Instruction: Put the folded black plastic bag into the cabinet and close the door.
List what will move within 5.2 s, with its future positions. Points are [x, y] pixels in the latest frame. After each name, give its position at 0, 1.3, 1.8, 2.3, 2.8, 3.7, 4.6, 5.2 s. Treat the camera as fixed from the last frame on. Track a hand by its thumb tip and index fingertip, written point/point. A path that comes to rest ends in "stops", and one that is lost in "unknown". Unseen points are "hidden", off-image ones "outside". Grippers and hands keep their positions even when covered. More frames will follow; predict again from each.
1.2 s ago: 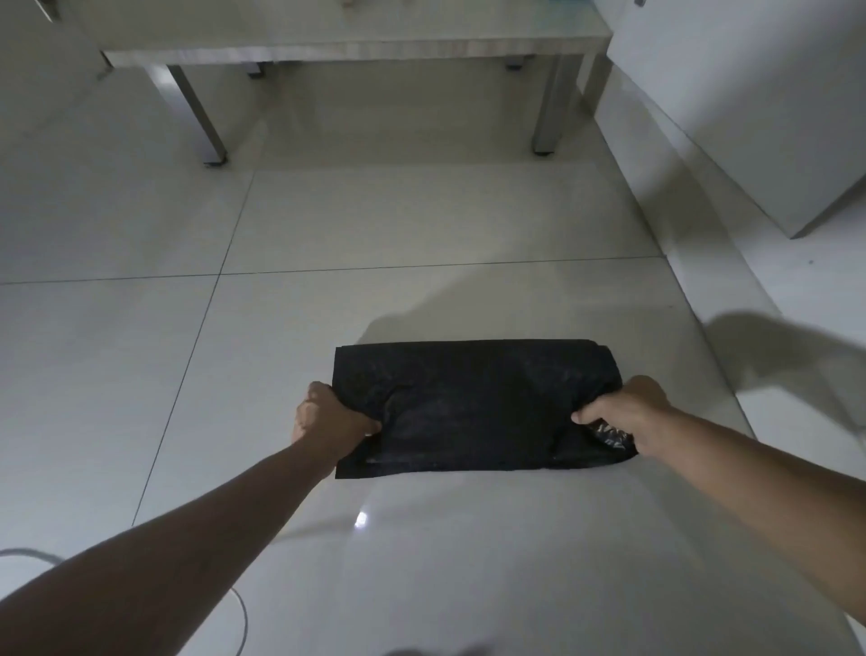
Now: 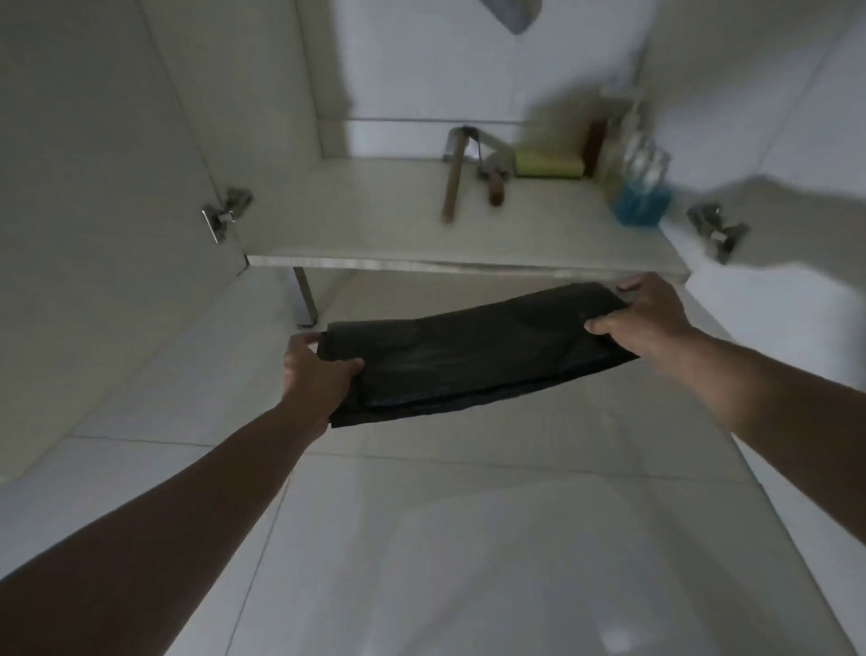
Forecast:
folded black plastic bag: [480, 354] [350, 209] [332, 200] [323, 191] [325, 186] [332, 189] stops
right wooden cabinet door: [798, 271] [798, 271] [798, 271] [798, 271] [798, 271] [798, 271] outside hidden
left hand: [364, 355]/[326, 331] [318, 229]/[287, 212] [329, 214]/[308, 211] [343, 216]/[310, 201] [342, 209]/[309, 195] [438, 182]/[407, 164] outside unknown
right hand: [585, 320]/[619, 284] [413, 177]/[421, 173] [357, 195]/[377, 186] [345, 194]/[355, 199] [346, 189]/[358, 195] [489, 136]/[512, 135] unknown

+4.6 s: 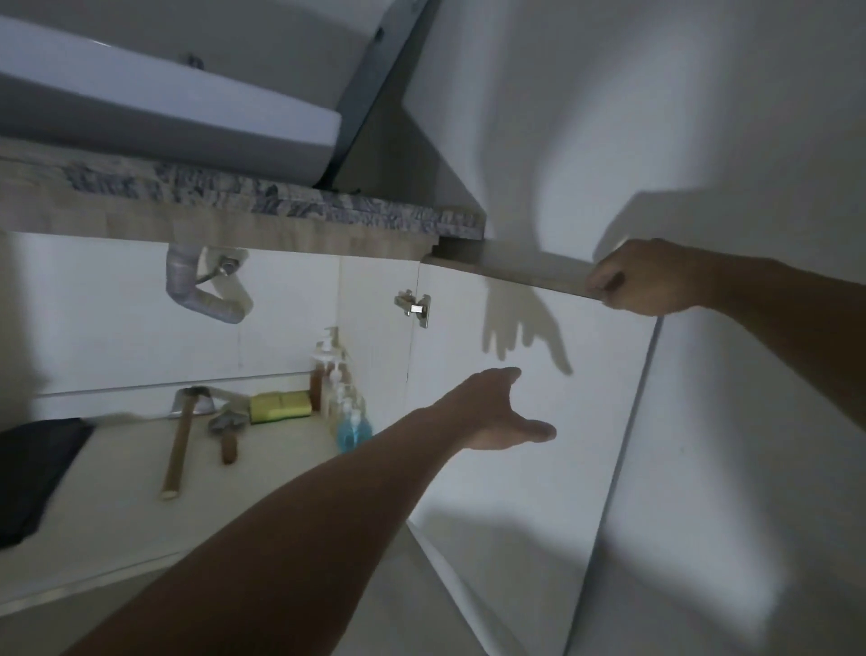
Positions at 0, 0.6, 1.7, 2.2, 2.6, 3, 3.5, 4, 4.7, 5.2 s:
right wooden cabinet door: [521, 453] [438, 465] [344, 383] [354, 374] [332, 374] stops
left hand: [550, 429]/[514, 364] [470, 288]/[476, 311] [230, 362]/[222, 278] [202, 369]/[191, 315] outside unknown
right hand: [611, 292]/[590, 305] [492, 296]/[476, 282] [294, 307]/[273, 242] [286, 306]/[265, 260] [80, 308]/[3, 243] unknown

